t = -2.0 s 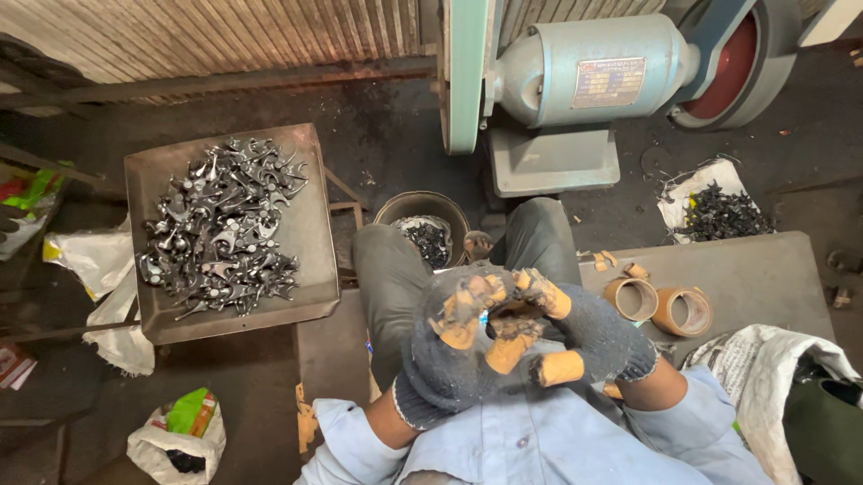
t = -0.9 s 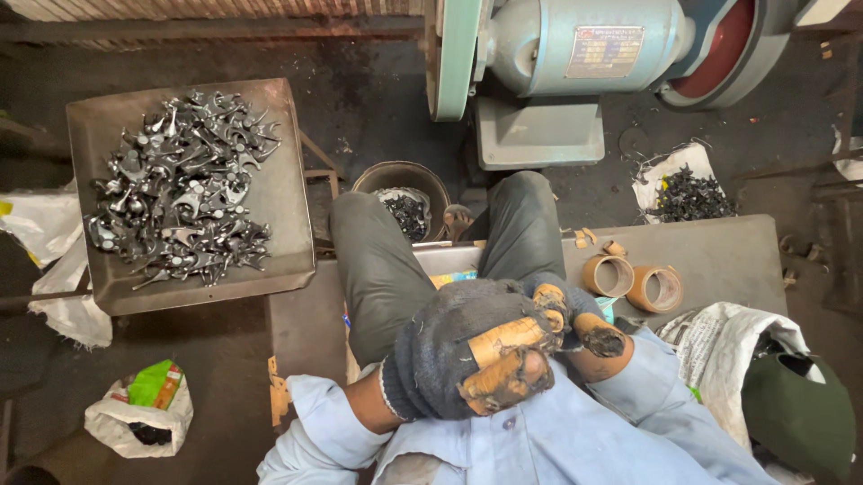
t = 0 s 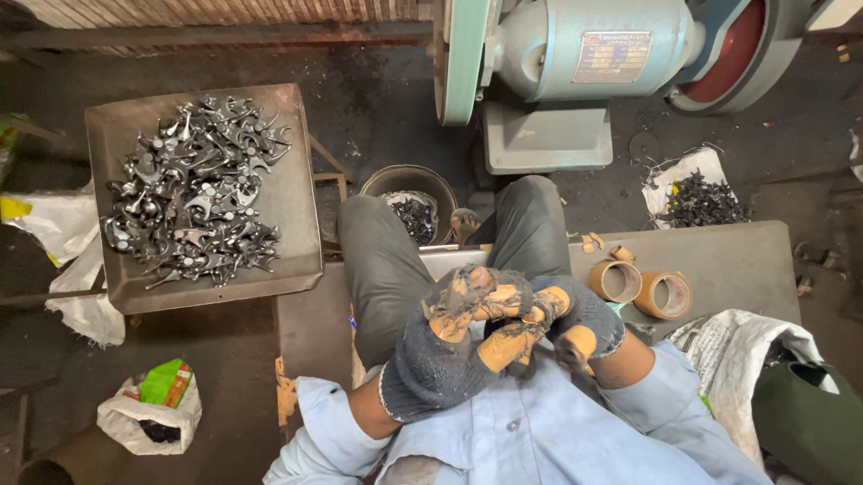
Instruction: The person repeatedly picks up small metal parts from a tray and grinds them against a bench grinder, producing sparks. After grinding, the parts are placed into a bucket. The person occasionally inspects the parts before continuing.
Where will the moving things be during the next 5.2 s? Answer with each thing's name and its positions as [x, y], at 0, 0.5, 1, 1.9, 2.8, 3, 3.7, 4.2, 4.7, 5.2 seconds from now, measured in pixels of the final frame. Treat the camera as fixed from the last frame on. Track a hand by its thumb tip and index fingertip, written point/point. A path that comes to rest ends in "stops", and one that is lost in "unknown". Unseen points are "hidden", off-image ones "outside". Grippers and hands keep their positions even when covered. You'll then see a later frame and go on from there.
small forked metal part: hidden hidden hidden hidden [446, 225] [464, 220] [451, 144] [447, 154] hidden hidden
left hand: [513, 338]/[499, 276] [512, 309]/[503, 274] [479, 266]/[433, 217] [405, 255]/[400, 241] [446, 237]/[444, 229] [461, 228]/[458, 217] [452, 151]/[450, 152] [430, 167]/[416, 155] [277, 219]/[271, 211] [275, 216]/[273, 216]
right hand: [590, 356]/[527, 305] [503, 356]/[486, 309] [483, 297]/[479, 243] [441, 268]/[439, 219] [457, 237]/[444, 227] [476, 227]/[464, 214] [461, 144]/[455, 159] [466, 159]/[480, 145] [426, 248]/[429, 225] [426, 259]/[428, 236]

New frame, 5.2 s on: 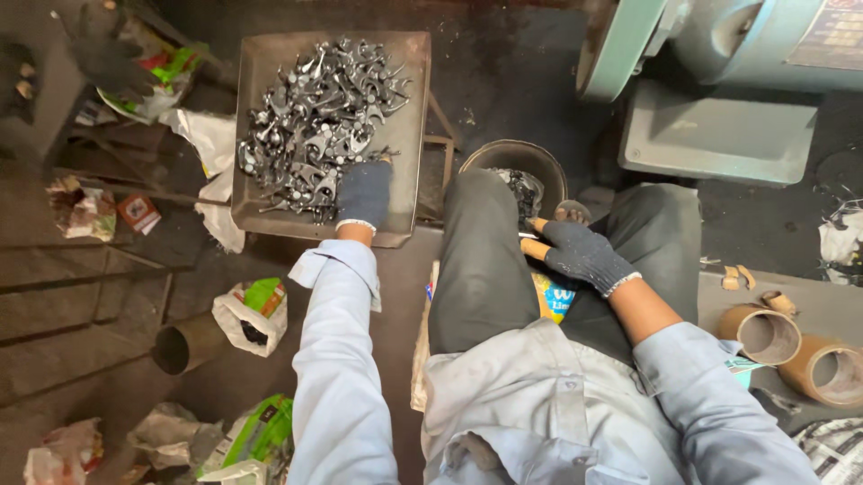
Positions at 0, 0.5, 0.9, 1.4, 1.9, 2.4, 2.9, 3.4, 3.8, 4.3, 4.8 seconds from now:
small forked metal part: [383, 155] [533, 183] [578, 192] [580, 120] [596, 121] hidden hidden hidden hidden hidden hidden
small forked metal part: hidden hidden hidden hidden hidden [439, 123] [590, 125] [602, 123] hidden hidden hidden
small forked metal part: hidden hidden hidden hidden hidden hidden hidden hidden hidden [564, 163] [582, 172]
left hand: [383, 169]/[381, 169] [513, 182]/[505, 163] [580, 202]/[570, 196] [579, 133]/[579, 135] [589, 134]/[580, 136] [450, 142]/[441, 131] [588, 136]/[588, 142] [603, 129]/[605, 130] [399, 164]/[396, 171] [568, 207]/[563, 155] [576, 180]/[576, 176]
right hand: [525, 248]/[533, 222] [545, 205]/[558, 166] [595, 199]/[573, 187] [597, 116]/[580, 133] [607, 130]/[616, 123] [522, 199]/[522, 179] [603, 132]/[587, 146] [614, 125]/[601, 137] [560, 187]/[566, 165] [561, 180]/[554, 168] [594, 183]/[578, 184]

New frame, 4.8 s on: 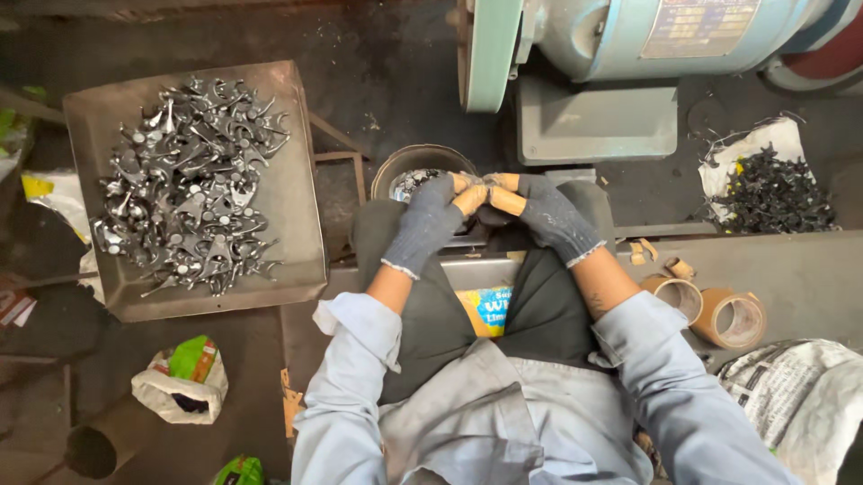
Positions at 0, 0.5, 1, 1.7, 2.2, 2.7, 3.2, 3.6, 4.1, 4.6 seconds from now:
small forked metal part: [481, 182] [471, 123] [491, 124] hidden hidden hidden hidden hidden hidden hidden
small forked metal part: hidden hidden hidden hidden hidden [288, 105] [480, 189] [479, 130] [491, 126] hidden
left hand: [478, 191]/[477, 185] [473, 141]/[478, 135] [492, 136]/[487, 134] [274, 121]/[265, 113] [285, 107]/[272, 100] [290, 123]/[280, 117] [474, 205]/[477, 197] [481, 141]/[487, 146] [493, 137]/[491, 134] [294, 142]/[292, 130]
right hand: [494, 193]/[481, 194] [484, 125]/[473, 139] [502, 134]/[499, 136] [435, 242]/[437, 212] [438, 258]/[441, 230] [429, 251]/[428, 229] [492, 203]/[481, 193] [493, 138]/[480, 148] [504, 127]/[498, 141] [455, 212]/[459, 186]

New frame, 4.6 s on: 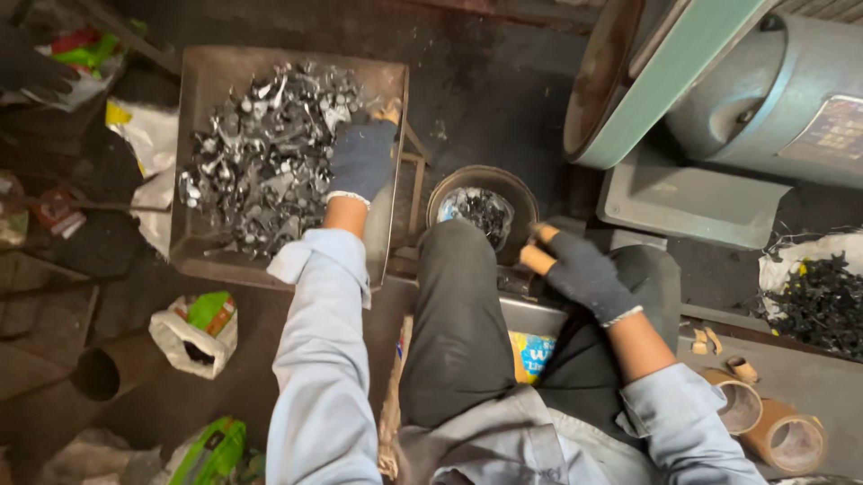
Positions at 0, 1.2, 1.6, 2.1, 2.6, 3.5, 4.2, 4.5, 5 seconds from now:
small forked metal part: hidden [577, 208] [561, 174] [584, 177] hidden hidden hidden hidden hidden
small forked metal part: hidden [386, 139] [386, 139] [386, 139] [450, 151] [566, 173] hidden hidden hidden
left hand: [384, 143]/[385, 132] [564, 222]/[566, 223] [552, 186]/[550, 178] [575, 189]/[565, 182] [394, 135]/[379, 116] [550, 183]/[547, 172] [429, 159]/[427, 158] [354, 134]/[340, 114] [374, 190]/[376, 181]
right hand: [528, 254]/[535, 228] [592, 218]/[576, 204] [569, 178]/[556, 191] [594, 188]/[603, 178] [503, 277]/[509, 248] [575, 175]/[562, 190] [558, 230]/[568, 206] [501, 268]/[509, 238] [503, 286]/[509, 256]

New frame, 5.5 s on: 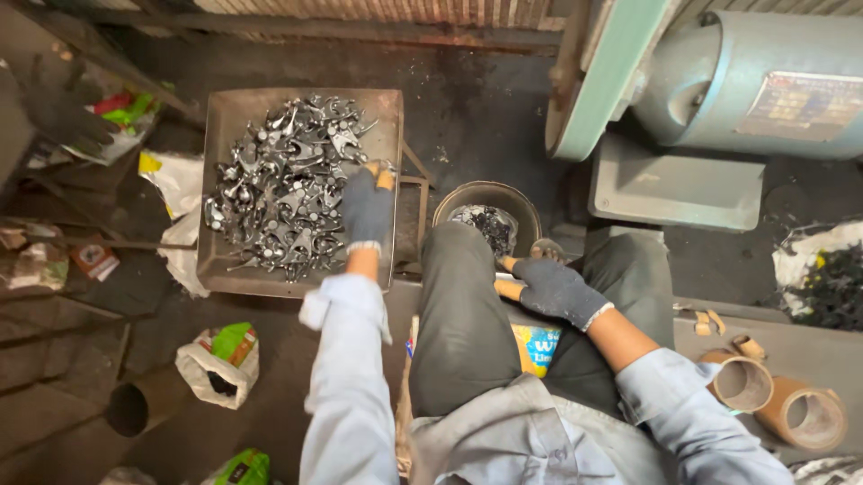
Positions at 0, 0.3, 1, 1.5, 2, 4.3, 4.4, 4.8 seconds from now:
small forked metal part: [376, 164] [510, 223] [554, 172] [577, 166] hidden hidden hidden hidden
small forked metal part: hidden [372, 171] [372, 171] hidden hidden hidden hidden [567, 188]
left hand: [387, 173]/[380, 168] [515, 245]/[512, 232] [553, 176]/[551, 176] [584, 172]/[580, 176] [401, 352]/[394, 336] [563, 251]/[565, 240] [558, 267]/[562, 250] [555, 202]/[558, 207]
right hand: [498, 287]/[500, 261] [530, 226]/[523, 211] [563, 171]/[550, 184] [591, 181]/[576, 183] [494, 254]/[497, 237] [566, 269]/[564, 230] [554, 248]/[548, 232] [578, 200]/[560, 203]

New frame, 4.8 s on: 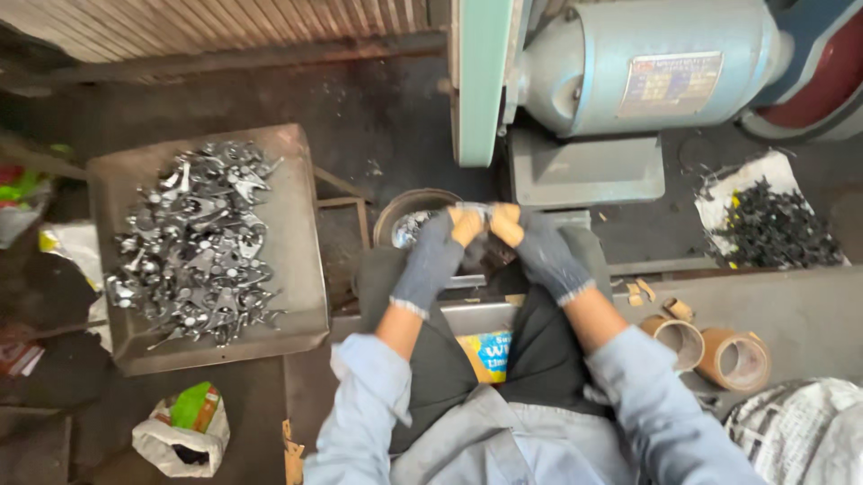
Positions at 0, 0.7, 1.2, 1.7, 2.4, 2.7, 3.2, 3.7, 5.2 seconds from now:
small forked metal part: [480, 209] [485, 174] hidden hidden hidden hidden hidden hidden hidden
small forked metal part: hidden hidden hidden [386, 223] [472, 189] [468, 180] [461, 207] hidden hidden
small forked metal part: hidden hidden hidden hidden hidden hidden hidden [293, 182] [483, 181]
left hand: [475, 222]/[480, 225] [489, 181]/[492, 177] [287, 158]/[286, 151] [382, 214]/[373, 204] [471, 205]/[476, 205] [468, 190]/[468, 188] [407, 198]/[395, 188] [287, 187]/[279, 190] [483, 199]/[480, 199]
right hand: [494, 218]/[480, 222] [501, 178]/[492, 188] [453, 277]/[453, 252] [430, 266]/[438, 221] [487, 193]/[471, 202] [483, 184]/[472, 196] [482, 218]/[492, 194] [428, 295]/[427, 268] [491, 182]/[486, 198]

